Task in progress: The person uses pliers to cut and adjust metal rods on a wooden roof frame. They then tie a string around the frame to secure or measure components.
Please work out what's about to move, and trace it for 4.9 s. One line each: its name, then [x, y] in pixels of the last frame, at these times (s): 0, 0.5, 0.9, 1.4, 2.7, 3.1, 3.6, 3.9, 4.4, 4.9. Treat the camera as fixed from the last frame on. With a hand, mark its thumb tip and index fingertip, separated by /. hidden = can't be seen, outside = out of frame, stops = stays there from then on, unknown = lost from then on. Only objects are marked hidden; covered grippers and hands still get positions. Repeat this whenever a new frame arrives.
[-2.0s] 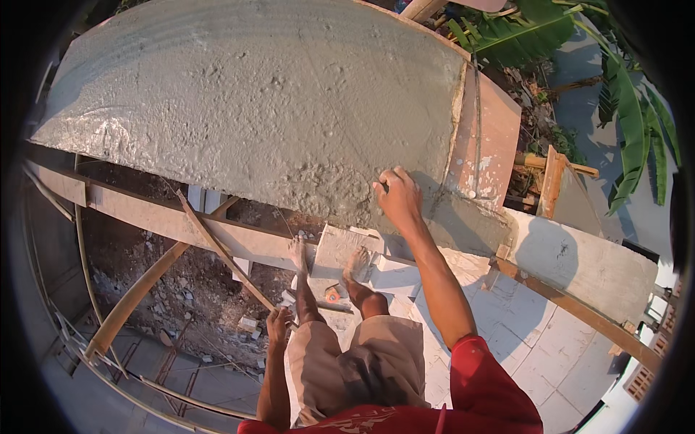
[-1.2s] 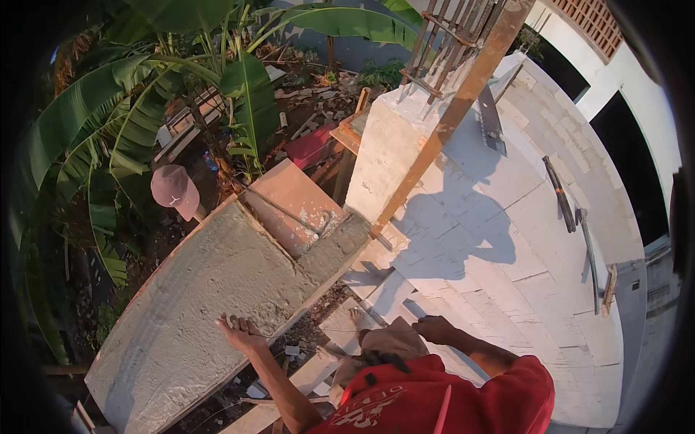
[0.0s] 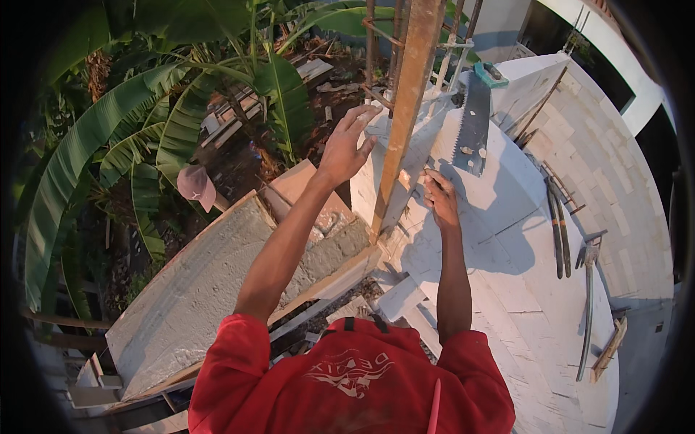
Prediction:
long pincer pliers with black and orange handles: [558, 226] [558, 226] [558, 226] [558, 226] [558, 226] [558, 226] [558, 226] [561, 207] [566, 222] [414, 257]
thin tie wire: [419, 179] [396, 182] [389, 194] [385, 187] [388, 188] [376, 182] [392, 180] [387, 179] [391, 183] [389, 190]
left hand: [374, 136]/[379, 112] [372, 163]/[369, 163] [380, 174]/[382, 180] [386, 177]/[387, 182] [396, 196]/[386, 189] [371, 170]/[376, 178] [384, 173]/[396, 177] [387, 171]/[391, 177] [385, 176]/[399, 183] [388, 178]/[392, 187]
right hand: [426, 176]/[420, 174] [410, 184]/[409, 178] [393, 190]/[396, 189] [388, 185]/[385, 187] [397, 180]/[393, 176] [392, 178]/[380, 175] [515, 248]/[519, 244] [556, 234]/[571, 223] [561, 238]/[562, 235] [400, 285]/[412, 258]

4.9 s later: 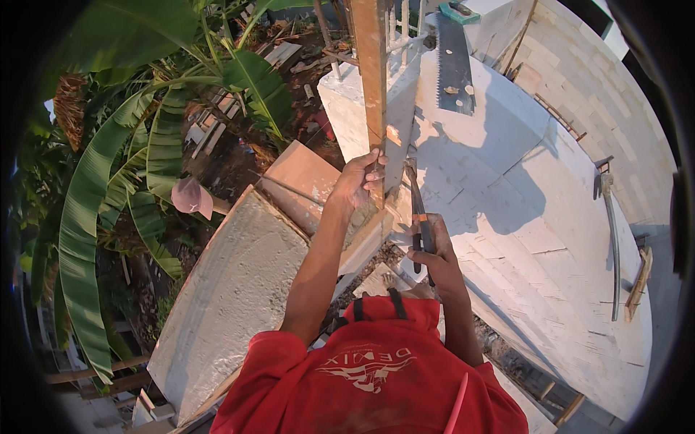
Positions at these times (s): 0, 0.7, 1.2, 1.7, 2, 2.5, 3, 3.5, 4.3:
long pincer pliers with black and orange handles: [419, 220] [402, 191] [402, 196] [402, 186] [403, 195] [403, 185] [409, 195] [421, 187] [411, 192]
thin tie wire: [379, 158] [379, 155] hidden hidden hidden hidden hidden hidden [403, 262]
left hand: [376, 147]/[381, 154] [379, 149]/[379, 157] [403, 156]/[409, 165] [409, 157]/[408, 174] [405, 154]/[407, 168] [412, 154]/[411, 174] [414, 151]/[410, 173] [418, 139]/[417, 156] [422, 151]/[418, 165]
right hand: [410, 253]/[417, 222] [399, 209]/[406, 192] [410, 192]/[392, 197] [399, 207]/[401, 210] [418, 200]/[392, 212] [397, 226]/[403, 209] [417, 221]/[401, 214] [413, 205]/[423, 209] [398, 211]/[397, 215]

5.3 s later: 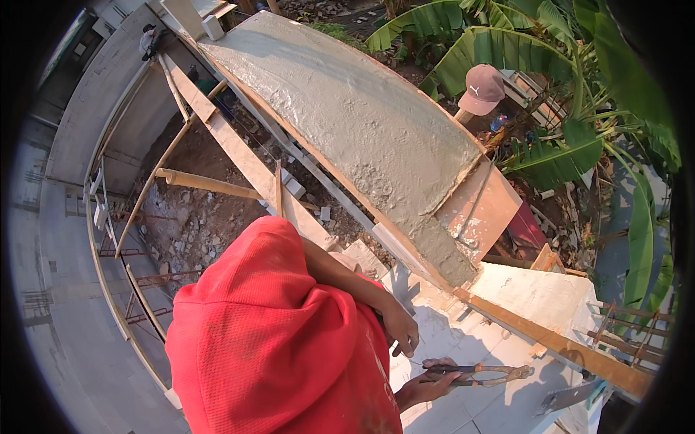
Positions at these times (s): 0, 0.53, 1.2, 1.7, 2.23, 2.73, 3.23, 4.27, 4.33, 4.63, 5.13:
long pincer pliers with black and orange handles: [476, 375] outside outside outside hidden hidden hidden outside stops
thin tie wire: [421, 365] [455, 396] hidden hidden hidden hidden hidden [435, 285] [437, 291] [443, 320] [429, 367]
left hand: [418, 357]/[412, 356] [425, 324]/[407, 316] [436, 237]/[421, 234] [340, 153]/[322, 166] [300, 224]/[294, 225] [278, 252]/[275, 253] [340, 205]/[341, 199] [398, 248]/[406, 245] [403, 259]/[412, 255] [436, 306]/[441, 305] [414, 321]/[419, 321]
right hand: [462, 373]/[460, 360] outside outside outside outside [470, 318]/[475, 310] [395, 241]/[402, 227] [454, 320]/[450, 320] [450, 324]/[447, 324] [438, 331]/[438, 329] [422, 380]/[421, 376]

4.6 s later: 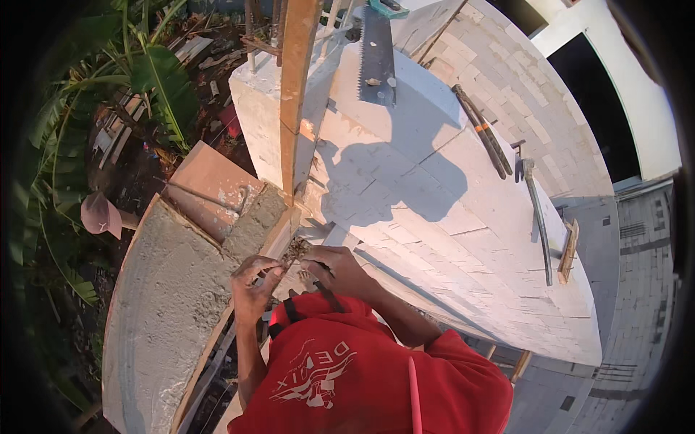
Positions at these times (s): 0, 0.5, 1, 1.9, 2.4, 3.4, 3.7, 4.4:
long pincer pliers with black and orange handles: [481, 130] [481, 130] [481, 130] [481, 130] [481, 130] [481, 130] [480, 124] [362, 239]
thin tie wire: [293, 258] [356, 246] [304, 251] [291, 255] [307, 249] hidden hidden [332, 215]
left hand: [280, 270]/[278, 264] [303, 284]/[305, 275] [270, 263]/[271, 259] [292, 262]/[293, 263] [303, 254]/[307, 262] [280, 237]/[287, 238] [291, 219]/[298, 223] [315, 207]/[320, 212]
right hand: [304, 263]/[304, 260] [372, 252]/[370, 250] [343, 249]/[343, 252] [300, 254]/[296, 251] [318, 253]/[318, 249] [516, 177]/[524, 174] [481, 142]/[490, 131] [359, 270]/[361, 267]

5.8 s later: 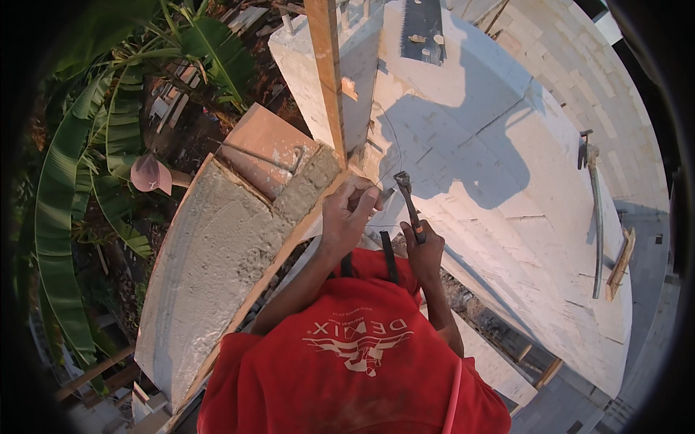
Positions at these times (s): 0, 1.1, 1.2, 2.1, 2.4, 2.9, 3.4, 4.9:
long pincer pliers with black and orange handles: [414, 217] [429, 213] [421, 208] [408, 222] [432, 215] [450, 211] [510, 240] [386, 225]
thin tie wire: [395, 152] [384, 183] [382, 176] hidden hidden [400, 221] hidden [372, 204]
left hand: [372, 190]/[372, 191] [377, 177]/[384, 176] [375, 169]/[383, 170] [324, 145]/[331, 142] [319, 159]/[337, 150] [389, 232]/[387, 232] [303, 244]/[301, 258] [358, 192]/[367, 194]
right hand: [400, 227]/[407, 230] [404, 234]/[409, 239] [397, 230]/[403, 233] [389, 255]/[392, 243] [408, 243]/[414, 241] [426, 237]/[432, 239] [501, 251]/[510, 245] [391, 242]/[395, 239]

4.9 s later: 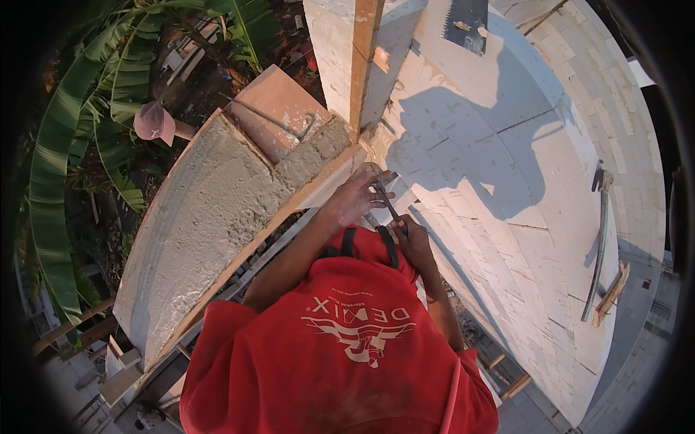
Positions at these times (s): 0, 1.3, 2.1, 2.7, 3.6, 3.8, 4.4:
long pincer pliers with black and orange handles: [389, 206] [445, 191] [560, 95] [573, 111] hidden hidden hidden
thin tie wire: [380, 182] hidden hidden hidden hidden hidden [341, 247]
left hand: [368, 167]/[377, 171] [338, 166]/[343, 166] [343, 211]/[346, 212] [332, 225]/[335, 227] [328, 305]/[329, 308] [321, 287]/[322, 289] [323, 258]/[324, 260]
right hand: [392, 225]/[396, 222] [445, 198]/[442, 212] [551, 99]/[561, 84] [383, 214]/[382, 212] [358, 245]/[358, 241] [359, 242]/[360, 239] [377, 232]/[382, 233]

